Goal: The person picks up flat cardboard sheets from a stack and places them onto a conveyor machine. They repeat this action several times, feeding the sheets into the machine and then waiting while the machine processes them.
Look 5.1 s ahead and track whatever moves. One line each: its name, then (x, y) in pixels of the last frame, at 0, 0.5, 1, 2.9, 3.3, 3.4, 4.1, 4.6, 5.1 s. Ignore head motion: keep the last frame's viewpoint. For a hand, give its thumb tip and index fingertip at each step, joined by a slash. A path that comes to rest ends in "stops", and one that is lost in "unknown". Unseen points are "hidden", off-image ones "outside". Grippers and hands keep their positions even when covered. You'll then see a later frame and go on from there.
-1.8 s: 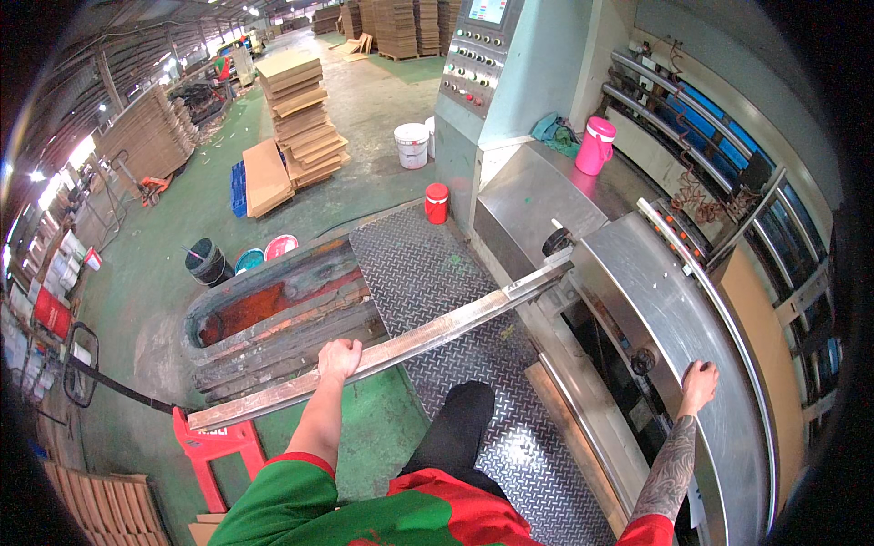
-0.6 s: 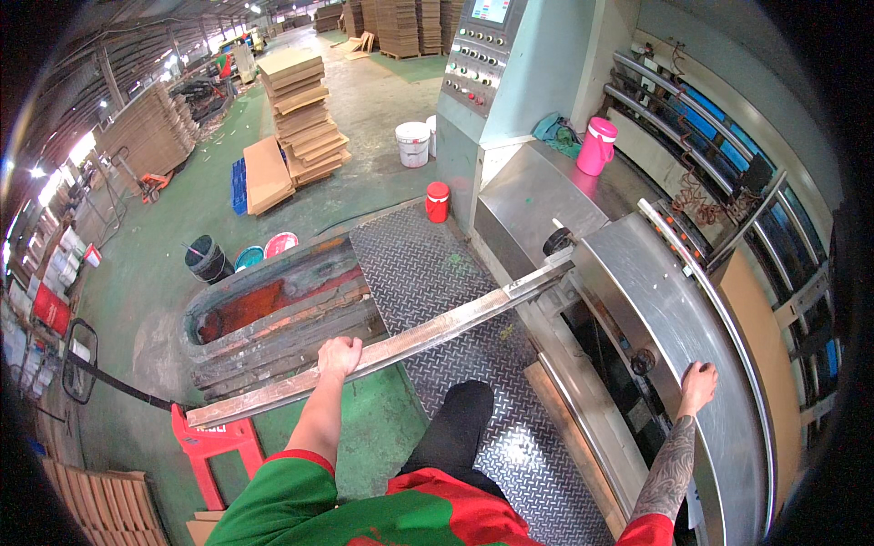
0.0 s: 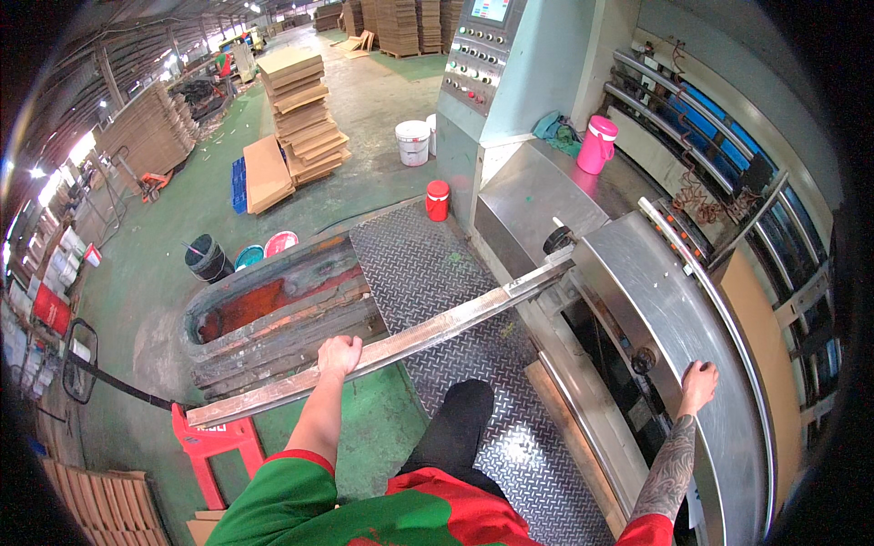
left hand: (357, 339)/(351, 349) (357, 338)/(351, 349) (357, 338)/(351, 348) (357, 340)/(351, 350) (357, 339)/(352, 349) (358, 339)/(352, 350) (400, 399)/(409, 388) (366, 451)/(362, 454) (372, 447)/(375, 444)
right hand: (701, 363)/(708, 366) (701, 363)/(708, 366) (701, 363)/(707, 367) (700, 365)/(705, 368) (706, 366)/(714, 366) (696, 372)/(707, 363) (503, 499)/(497, 506) (360, 494)/(364, 492) (279, 503)/(279, 502)

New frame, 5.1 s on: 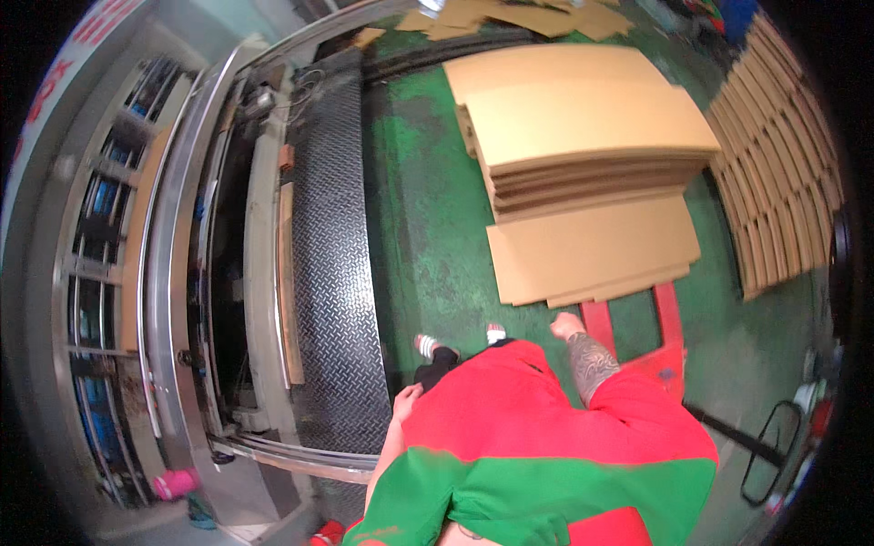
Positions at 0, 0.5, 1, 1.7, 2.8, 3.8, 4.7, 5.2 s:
bundle of flat cardboard sheets: (594, 250) (594, 250) (594, 250) (566, 258) (553, 192) (474, 212) (175, 207) (125, 243)
left hand: (420, 385)/(422, 384) (431, 339)/(430, 336) (434, 248)/(431, 259) (492, 257)/(499, 269) (419, 223)/(416, 222) (296, 247)/(292, 216) (229, 382)/(228, 369) (154, 475)/(163, 473)
right hand: (551, 328)/(557, 325) (536, 364)/(540, 364) (519, 326)/(526, 331) (483, 340)/(512, 351) (527, 313)/(532, 323) (555, 253)/(539, 239) (221, 97)/(213, 107) (172, 208)/(166, 230)

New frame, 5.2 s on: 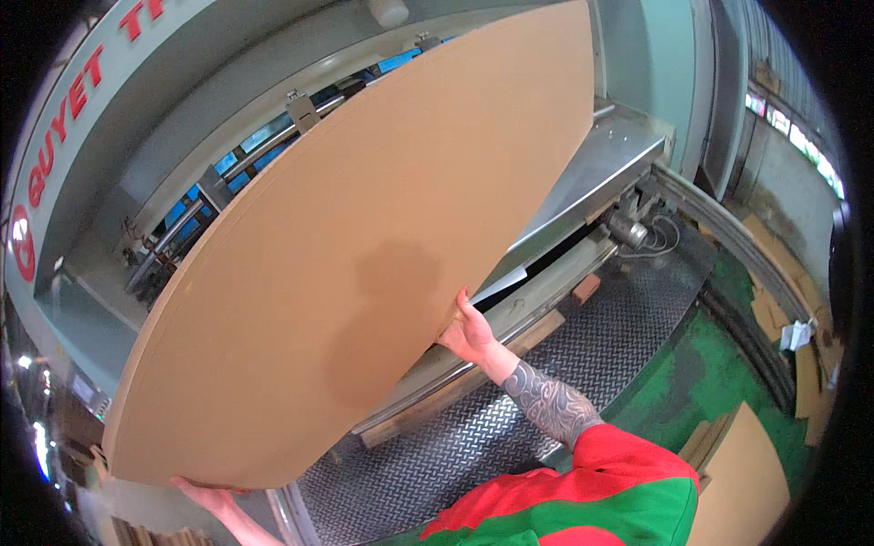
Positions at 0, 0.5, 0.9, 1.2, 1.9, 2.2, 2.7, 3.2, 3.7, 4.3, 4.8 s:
bundle of flat cardboard sheets: (362, 259) (342, 257) (359, 254) (324, 270) (345, 261) (361, 240) (355, 221) (379, 226) (377, 215) (378, 190) (387, 191)
left hand: (166, 476)/(175, 453) (155, 385)/(161, 368) (208, 366)/(216, 349) (236, 356)/(234, 347) (250, 391)/(257, 379) (225, 384)/(227, 367) (211, 366)/(214, 358) (241, 315)/(258, 329) (245, 323)/(246, 321) (243, 272)/(244, 268) (249, 292)/(256, 299)
right hand: (463, 289)/(428, 289) (415, 259)/(420, 235) (331, 157)/(343, 140) (334, 141)/(343, 125) (336, 153)/(351, 146) (520, 178)/(530, 172) (512, 199)/(494, 199) (472, 183)/(477, 195) (474, 170)/(476, 178) (457, 143)/(462, 147) (472, 145)/(503, 145)

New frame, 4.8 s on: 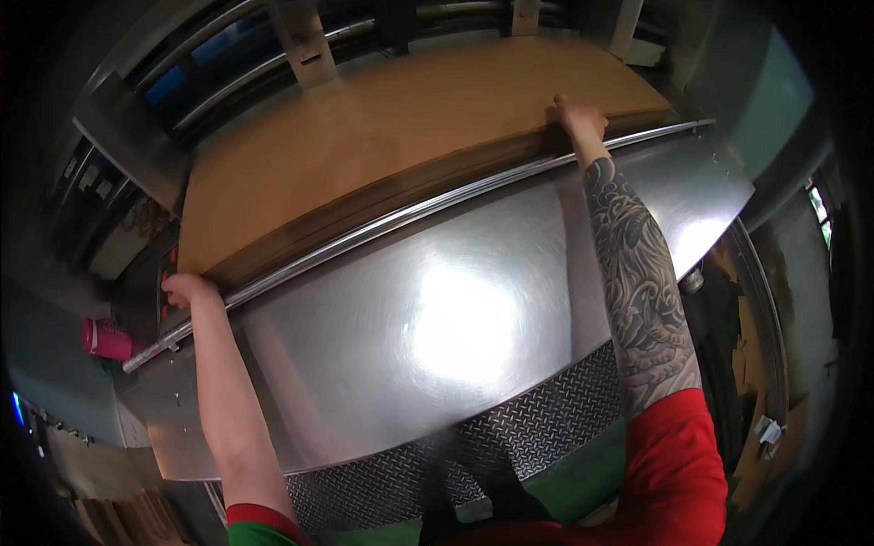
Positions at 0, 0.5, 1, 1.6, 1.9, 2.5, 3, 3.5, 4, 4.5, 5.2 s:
bundle of flat cardboard sheets: (403, 130) (417, 139) (421, 138) (403, 138) (386, 146) (385, 140) (377, 143) (418, 121) (418, 121) (418, 121) hidden
left hand: (161, 286)/(176, 286) (160, 294)/(174, 289) (159, 291)/(175, 290) (151, 288)/(163, 289) (153, 284)/(163, 284) (226, 261)/(188, 226) (243, 272)/(216, 228) (450, 534)/(447, 516) (368, 503)/(357, 497) (509, 487)/(500, 484) (624, 539)/(602, 523)
right hand: (558, 92)/(596, 109) (591, 91)/(601, 130) (590, 81)/(609, 126) (592, 77)/(607, 123) (593, 76)/(610, 124) (590, 83)/(607, 128) (578, 71)/(578, 88) (617, 391)/(641, 364) outside outside outside

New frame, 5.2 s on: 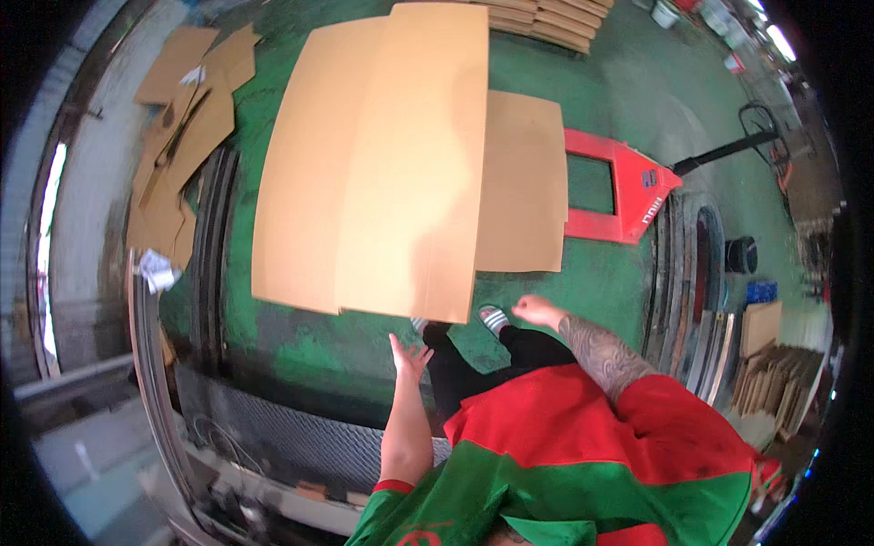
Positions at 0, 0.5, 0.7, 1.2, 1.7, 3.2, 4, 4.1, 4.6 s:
bundle of flat cardboard sheets: (417, 161) (426, 165) (428, 174) (424, 174) (415, 176) (437, 191) (423, 169) (427, 168) (428, 186)
left hand: (387, 334)/(399, 347) (385, 302)/(396, 320) (379, 300)/(388, 319) (375, 301)/(392, 320) (368, 302)/(386, 318) (432, 305)/(442, 302) (423, 359)/(438, 345) (419, 370)/(435, 348) (418, 386)/(401, 369)
right hand: (508, 313)/(517, 313) (444, 308)/(466, 303) (439, 315)/(461, 311) (436, 320)/(454, 316) (436, 320)/(450, 314) (490, 235)/(497, 228) (405, 303)/(399, 273) (413, 310)/(393, 272) (455, 252)/(390, 253)

